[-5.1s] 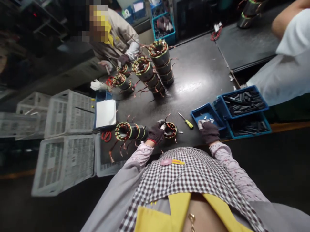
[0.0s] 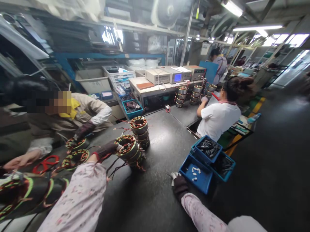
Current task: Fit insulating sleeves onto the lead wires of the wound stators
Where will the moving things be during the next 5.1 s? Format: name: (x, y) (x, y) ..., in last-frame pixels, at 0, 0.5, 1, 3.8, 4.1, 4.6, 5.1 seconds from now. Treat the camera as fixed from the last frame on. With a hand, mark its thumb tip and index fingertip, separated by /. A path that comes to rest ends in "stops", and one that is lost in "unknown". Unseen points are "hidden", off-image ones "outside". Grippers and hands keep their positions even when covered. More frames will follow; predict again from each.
stack of wound stators: hidden (145, 201) outside (160, 222) (162, 220) (156, 224) (154, 227)

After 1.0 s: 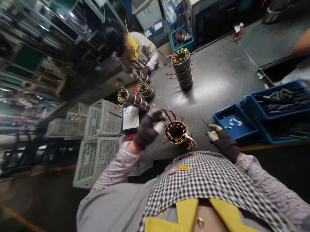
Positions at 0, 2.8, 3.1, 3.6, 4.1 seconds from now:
left hand: (164, 120)/(161, 109) (183, 138)/(173, 138) (180, 136)/(171, 137) (180, 136)/(170, 137) (178, 138)/(170, 137)

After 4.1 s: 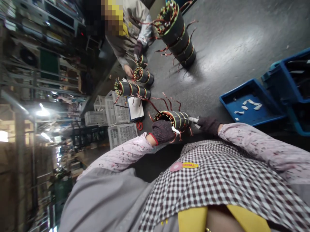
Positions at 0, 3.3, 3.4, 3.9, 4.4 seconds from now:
stack of wound stators: (173, 122) (177, 125) (176, 124) (162, 147) (161, 141)
bunch of black insulating sleeves: hidden hidden hidden (211, 121) (166, 123)
left hand: (173, 131)/(166, 129) (173, 120)/(172, 111) (174, 119)/(172, 110) (173, 137)/(178, 120) (165, 125)/(167, 119)
right hand: (195, 126)/(191, 123) outside outside (209, 121)/(223, 103) (198, 125)/(204, 117)

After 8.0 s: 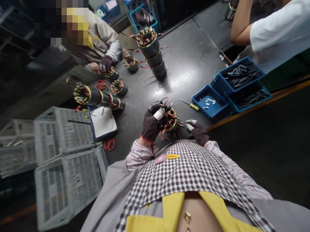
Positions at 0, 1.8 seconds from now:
right hand: (185, 125)/(185, 123) (179, 128)/(178, 123)

